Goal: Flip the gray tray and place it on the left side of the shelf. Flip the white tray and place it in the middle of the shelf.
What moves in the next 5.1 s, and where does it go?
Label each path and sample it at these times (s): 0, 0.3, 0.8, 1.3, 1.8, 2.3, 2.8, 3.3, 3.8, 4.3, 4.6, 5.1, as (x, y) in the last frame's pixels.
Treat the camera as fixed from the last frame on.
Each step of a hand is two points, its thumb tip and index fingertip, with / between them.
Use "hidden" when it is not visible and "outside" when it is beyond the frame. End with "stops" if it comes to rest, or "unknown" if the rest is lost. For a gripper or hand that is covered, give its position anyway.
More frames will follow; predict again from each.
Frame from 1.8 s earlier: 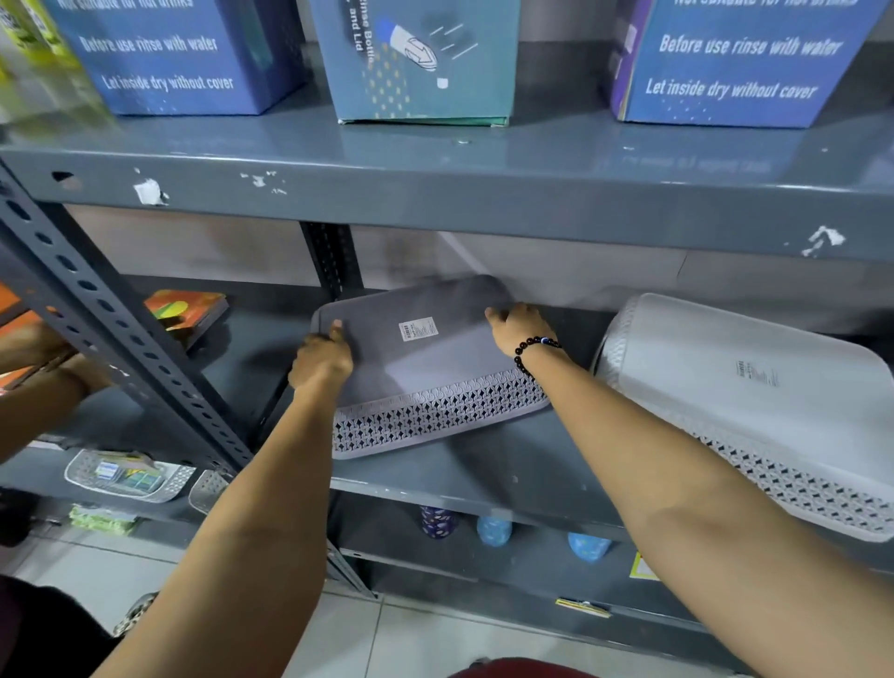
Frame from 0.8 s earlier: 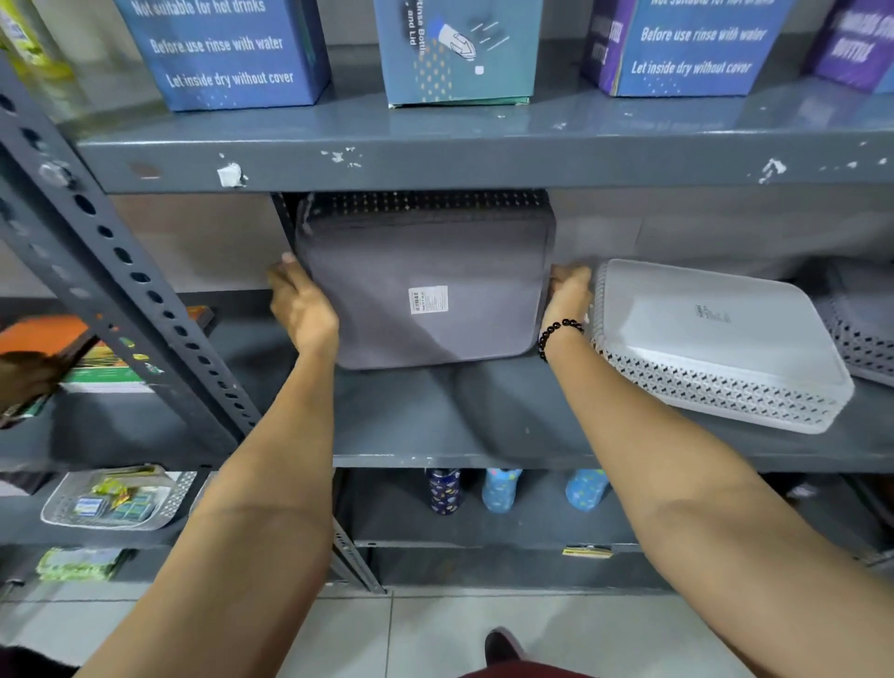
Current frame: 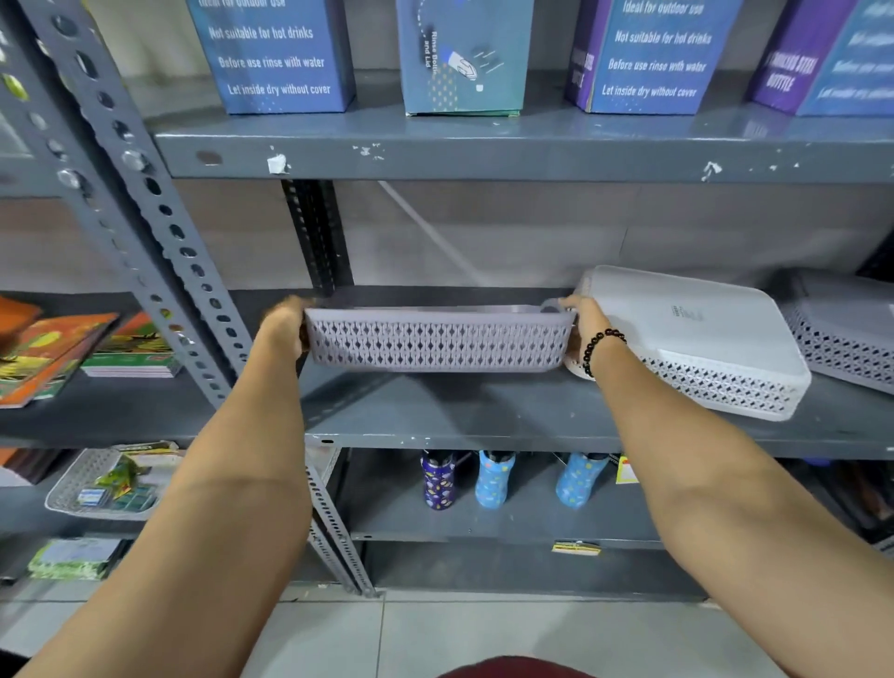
gray perforated plastic tray: (439, 337) (430, 356) (427, 366) (425, 360) (425, 358) (400, 351) stops
white perforated plastic tray: (690, 338) (690, 338) (690, 338) (690, 338) (690, 338) (690, 338) (676, 334) (666, 341) (681, 275) (653, 344) (653, 355) (651, 357)
left hand: (309, 305)/(326, 312) (312, 340)/(315, 356) (308, 370)/(306, 375) (316, 362)/(306, 368) (322, 358)/(306, 343) (454, 324)/(440, 302) (626, 296)/(599, 281) (611, 278)/(575, 301) (557, 238)/(569, 259) (558, 326)/(548, 332) (552, 341)/(543, 334) (578, 332)/(558, 310)
right hand: (554, 306)/(549, 310) (549, 344)/(544, 341) (541, 365)/(521, 352) (537, 355)/(527, 331) (526, 341)/(545, 323) (564, 323)/(571, 290) (735, 324)/(750, 296) (752, 305)/(778, 316) (856, 263)/(819, 280) (781, 329)/(778, 342) (791, 350)/(794, 353) (787, 337)/(781, 342)

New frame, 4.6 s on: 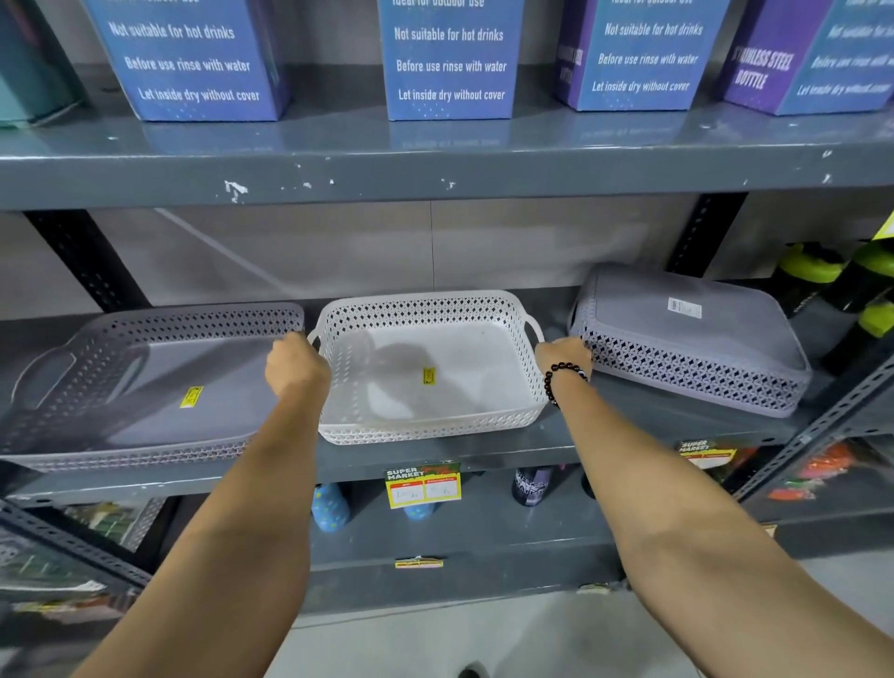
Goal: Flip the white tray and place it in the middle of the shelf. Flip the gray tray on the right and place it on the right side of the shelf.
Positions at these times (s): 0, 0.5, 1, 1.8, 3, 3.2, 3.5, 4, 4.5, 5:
gray perforated plastic tray: (687, 335) (687, 335) (687, 335) (680, 333) (677, 305) (671, 339) (660, 349) (651, 349) stops
left hand: (300, 364)/(299, 356) (329, 353)/(312, 329) (529, 312)/(514, 298) (626, 283)/(594, 291) (546, 285)/(543, 304) (555, 309)/(548, 316) (543, 324)/(538, 332) (541, 331)/(537, 336) (547, 334)/(541, 332) (547, 319)/(526, 315)
right hand: (551, 355)/(545, 360) (544, 342)/(546, 347) (634, 325)/(645, 310) (735, 318)/(781, 310) (857, 277)/(805, 305) (836, 303)/(811, 337) (808, 338)/(796, 344) (787, 360)/(775, 364) (786, 367)/(781, 368) (758, 339)/(769, 319)

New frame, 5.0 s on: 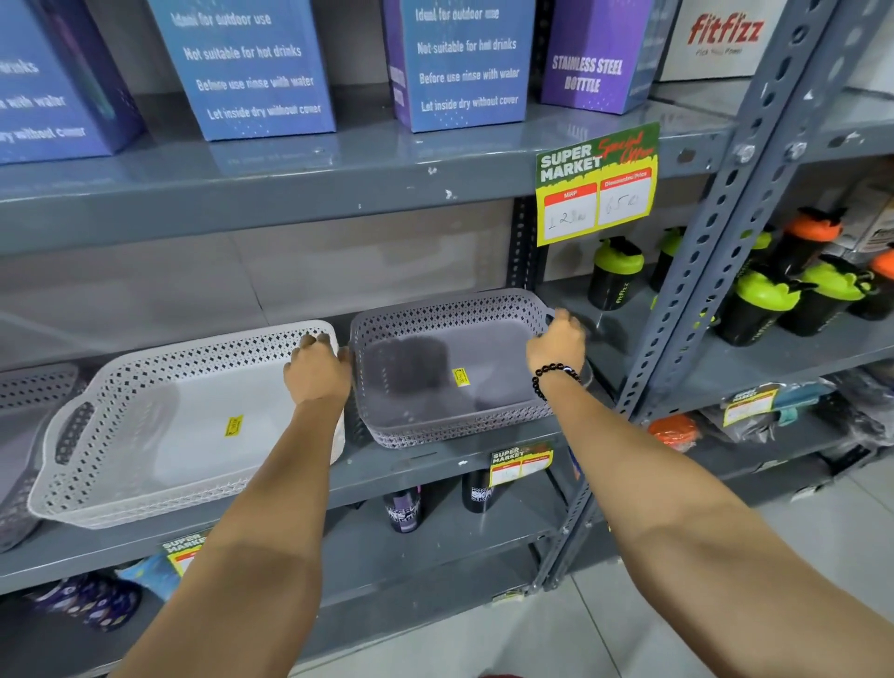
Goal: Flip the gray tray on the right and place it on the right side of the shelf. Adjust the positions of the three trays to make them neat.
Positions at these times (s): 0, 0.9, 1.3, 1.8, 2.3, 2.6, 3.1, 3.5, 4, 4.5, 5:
white perforated plastic tray: (198, 424) (225, 420) (229, 418) (230, 417) (229, 419) (228, 420) (230, 419) (235, 419) (234, 424) stops
left hand: (339, 347)/(325, 344) (47, 403)/(40, 405) (49, 409)/(61, 416) (51, 417)/(61, 402) (52, 421)/(68, 398) (50, 424)/(70, 396) (46, 427)/(77, 392) (50, 431)/(85, 399) stops
right hand: (547, 340)/(559, 319) (333, 369)/(348, 360) (339, 371)/(348, 349) (347, 381)/(350, 337) (351, 382)/(351, 337) (352, 385)/(347, 341) (356, 386)/(348, 342) (359, 385)/(353, 341) stops

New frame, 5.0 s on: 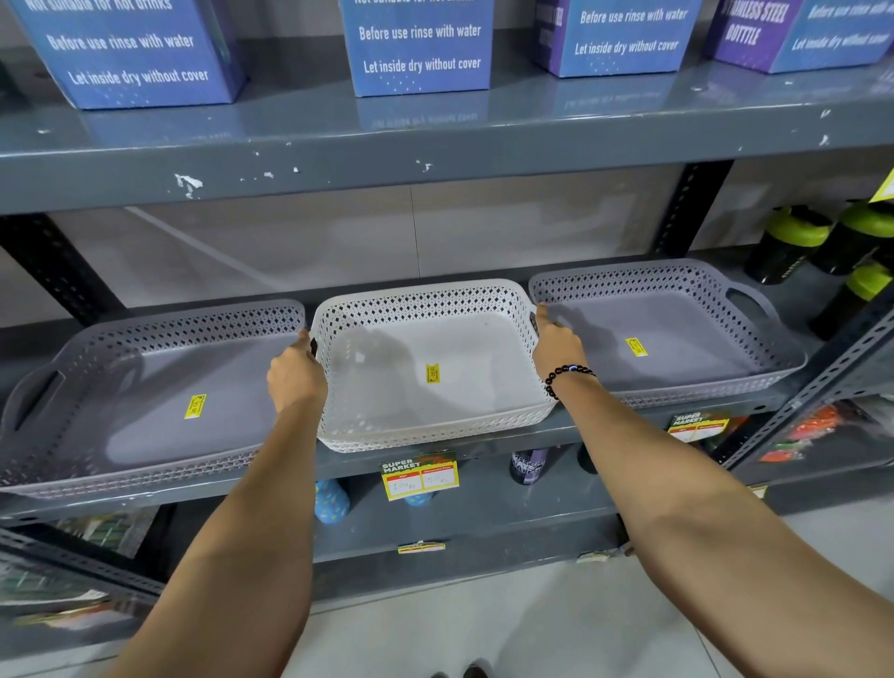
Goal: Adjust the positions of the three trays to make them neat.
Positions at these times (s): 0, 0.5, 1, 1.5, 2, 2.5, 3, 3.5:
left hand: (294, 360)/(306, 331) (296, 356)/(308, 333) (299, 353)/(311, 325) (297, 356)/(308, 328) (297, 355)/(308, 329) (299, 355)/(308, 330) (298, 354)/(308, 328) (329, 345)/(303, 323)
right hand: (551, 343)/(544, 300) (552, 341)/(542, 299) (552, 341)/(542, 302) (554, 343)/(542, 301) (554, 343)/(542, 300) (553, 340)/(542, 300) (553, 339)/(545, 299) (529, 329)/(544, 293)

